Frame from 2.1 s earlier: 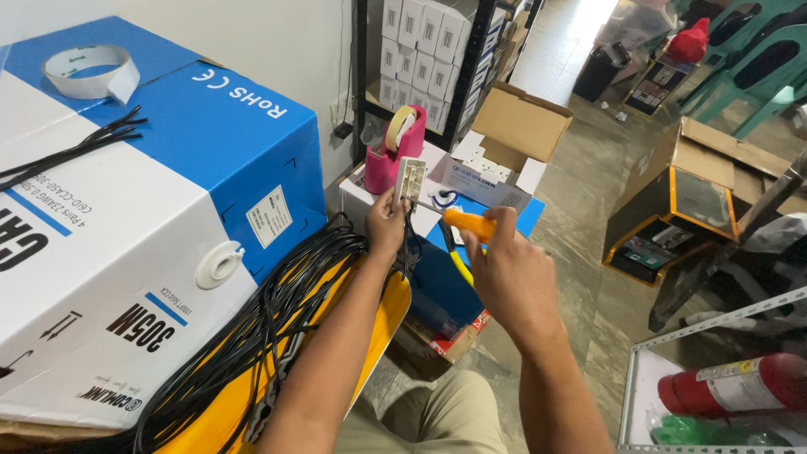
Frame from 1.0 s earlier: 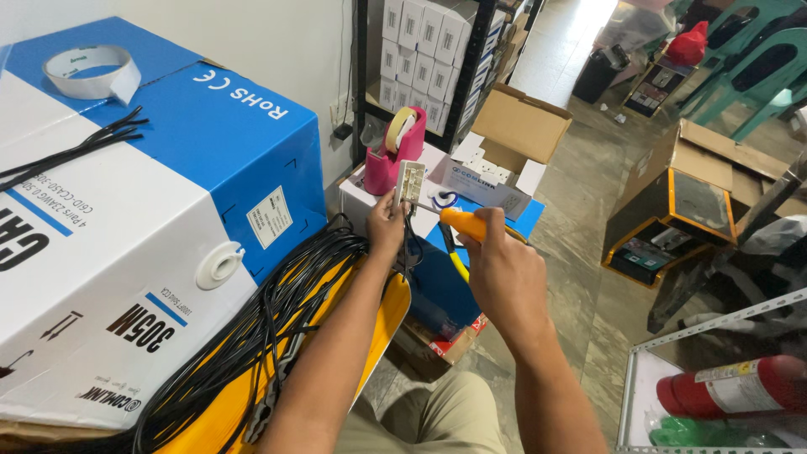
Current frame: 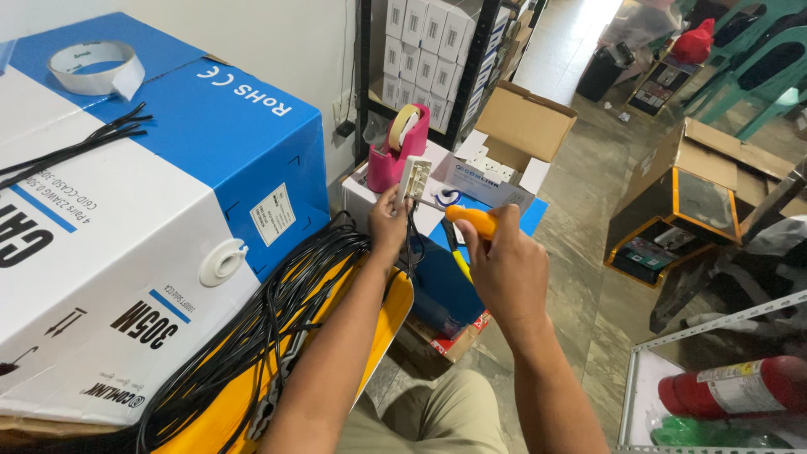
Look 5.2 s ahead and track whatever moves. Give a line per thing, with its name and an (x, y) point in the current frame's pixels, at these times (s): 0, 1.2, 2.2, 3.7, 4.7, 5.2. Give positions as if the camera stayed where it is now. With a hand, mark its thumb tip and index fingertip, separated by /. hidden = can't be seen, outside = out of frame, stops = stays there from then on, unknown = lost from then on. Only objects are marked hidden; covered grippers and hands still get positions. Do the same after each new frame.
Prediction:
black power cord: (414, 242) (420, 239) (420, 248) (428, 245) stops
left hand: (410, 197)/(403, 181) (417, 204)/(419, 184) (419, 209)/(416, 185) (419, 212)/(418, 192) stops
right hand: (461, 222)/(492, 215) (424, 201)/(421, 191) (427, 207)/(425, 196) (431, 206)/(430, 193) (434, 205)/(428, 193) (426, 225)/(428, 191)

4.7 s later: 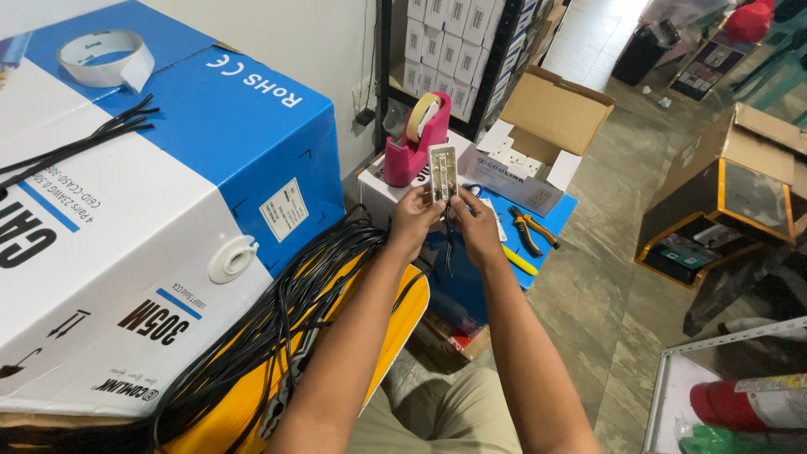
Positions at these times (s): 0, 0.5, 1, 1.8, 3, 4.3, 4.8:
left hand: (443, 202)/(439, 185) (439, 203)/(440, 185) (447, 208)/(446, 188) (442, 204)/(442, 187) (443, 201)/(445, 187) (449, 206)/(454, 199) (450, 204)/(455, 199)
right hand: (453, 199)/(447, 186) (444, 219)/(447, 184) (451, 210)/(446, 193) (454, 207)/(450, 190) (451, 215)/(450, 185) (459, 207)/(457, 193) (461, 205)/(459, 195)

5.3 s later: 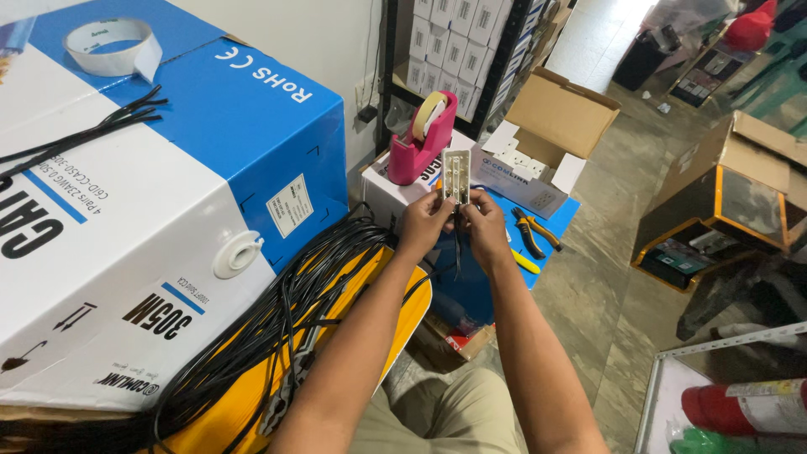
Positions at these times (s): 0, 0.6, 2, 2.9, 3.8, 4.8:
white socket base with metal contacts: (456, 177) (410, 165) (420, 172) stops
orange-handled screwdriver: (439, 187) (439, 187) (490, 253) stops
black power cord: (458, 245) (438, 226) (434, 233) stops
left hand: (453, 199)/(457, 194) (421, 178)/(417, 172) (431, 191)/(426, 177) (431, 190)/(426, 178) (431, 188)/(426, 176) (429, 189)/(421, 182)
right hand: (463, 206)/(460, 195) (470, 183)/(460, 179) (505, 274)/(516, 261) (510, 272)/(518, 264) (511, 272)/(518, 267) (499, 277)/(516, 257)

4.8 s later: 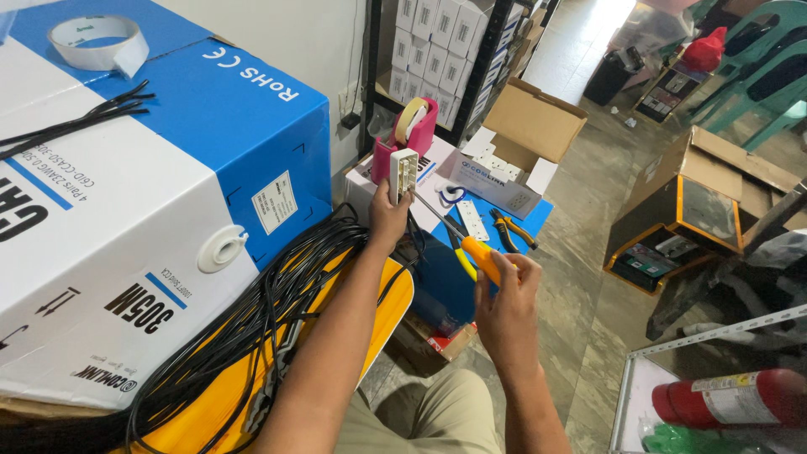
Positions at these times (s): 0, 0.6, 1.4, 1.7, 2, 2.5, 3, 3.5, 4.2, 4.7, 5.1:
white socket base with metal contacts: (403, 175) (409, 176) (409, 175) (405, 176) (405, 175) (403, 174) (405, 175) (392, 176) (392, 173) (429, 183) (428, 188)
orange-handled screwdriver: (468, 242) (472, 243) (473, 241) (464, 245) (462, 244) (465, 244) (461, 244) (480, 224) (428, 191) hidden hidden
white socket cover plate: (472, 221) (472, 221) (472, 221) (472, 221) (472, 221) (472, 221) (472, 221) (472, 221) (472, 221) (468, 211) (483, 191)
black power cord: (415, 235) (416, 235) (418, 235) (419, 236) (419, 235) (420, 235) (418, 236) (414, 233) (416, 230) (434, 247) (444, 253)
left hand: (412, 192)/(404, 186) (415, 194)/(409, 179) (418, 196)/(413, 182) (420, 194)/(413, 181) (420, 192)/(414, 178) (419, 192)/(414, 179) (418, 192)/(411, 183) (410, 192)/(399, 184) (407, 191)/(396, 170) (434, 208)/(435, 191) (432, 222)/(439, 189)
right hand: (479, 274)/(494, 253) (482, 270)/(512, 263) (487, 274)/(510, 256) (481, 275)/(502, 260) (477, 274)/(498, 259) (488, 267)/(506, 262) (473, 274)/(494, 258) (488, 252)/(510, 239) (428, 225)/(428, 199) (466, 225)/(475, 225) (488, 209)/(496, 196)

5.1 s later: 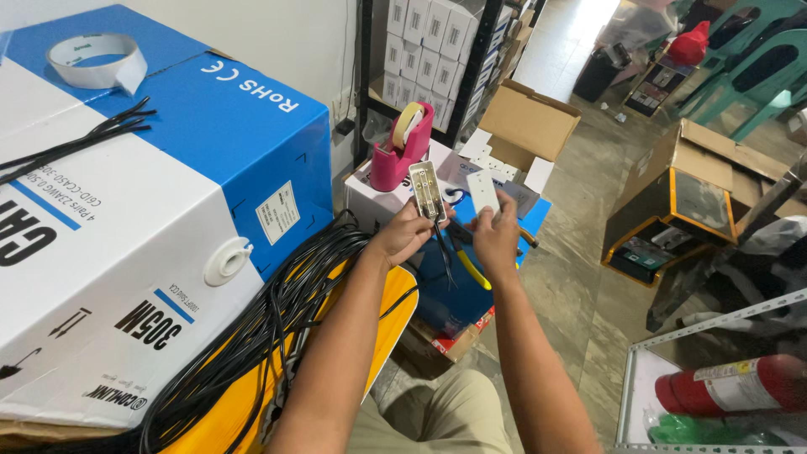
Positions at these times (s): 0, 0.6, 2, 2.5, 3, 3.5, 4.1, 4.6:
white socket base with metal contacts: (426, 192) (431, 190) (442, 190) (444, 187) (445, 195) (446, 198) (455, 210) (454, 216)
white socket cover plate: (483, 193) (463, 211) (468, 211) (458, 202) (455, 192) (456, 194) (463, 208) (463, 209)
black power cord: (445, 255) (448, 253) (451, 257) (448, 266) (433, 284) (454, 265) (458, 271) (458, 274)
left hand: (432, 224)/(437, 191) (436, 222)/(439, 189) (441, 220)/(446, 202) (445, 218)/(447, 201) (442, 228)/(450, 202) (451, 233)/(452, 199) (452, 241)/(459, 209) (462, 242)/(464, 221)
right hand: (487, 210)/(494, 197) (453, 224)/(480, 195) (453, 223)/(452, 223) (447, 215)/(477, 190) (443, 206)/(477, 181) (447, 204)/(475, 184) (472, 188)/(458, 194) (458, 194)/(463, 190)

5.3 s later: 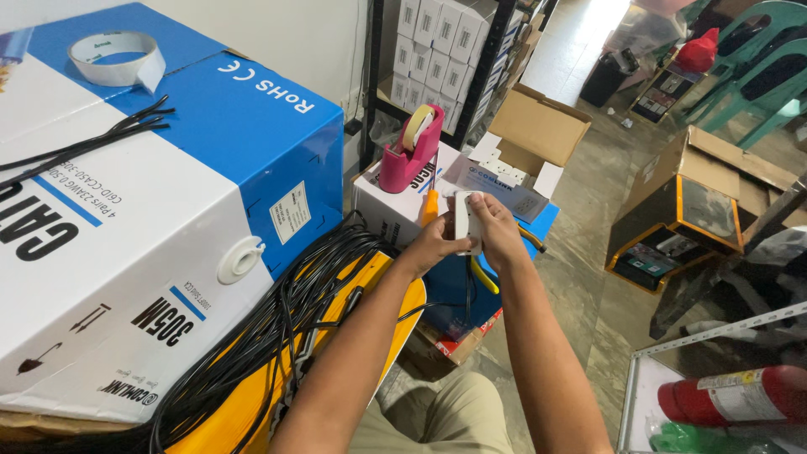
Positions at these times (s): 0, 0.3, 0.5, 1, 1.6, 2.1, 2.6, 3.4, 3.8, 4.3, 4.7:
white socket base with metal contacts: (455, 219) (456, 222) (450, 222) (428, 211) (425, 215) (429, 215) (427, 212) (404, 208) (406, 208) (414, 209) (416, 209)
orange-handled screwdriver: (432, 194) (432, 194) (432, 194) hidden hidden hidden hidden (431, 195) (455, 202) (497, 259) (498, 264)
white socket cover plate: (467, 219) (464, 219) (458, 221) (435, 210) (433, 214) (436, 214) (433, 211) (411, 207) (412, 206) (420, 208) (423, 209)
black power cord: (468, 284) (462, 285) (465, 283) (429, 273) (428, 270) (430, 268) (431, 265) (420, 266) stops
left hand: (471, 242)/(471, 221) (470, 238)/(470, 220) (469, 228)/(469, 208) (445, 208)/(437, 189) (443, 211)/(432, 184) (447, 215)/(439, 186) (442, 212)/(436, 189) (409, 187)/(406, 179) (410, 188)/(417, 185) (424, 197)/(418, 175) (427, 199)/(419, 174)
right hand: (475, 195)/(461, 200) (471, 201)/(463, 199) (467, 205)/(459, 202) (535, 206)/(534, 201) (488, 225)/(489, 225) (456, 204)/(455, 204) (443, 201)/(448, 197) (422, 209)/(440, 202) (457, 213)/(468, 202) (513, 289)/(520, 267) (513, 295)/(520, 274)

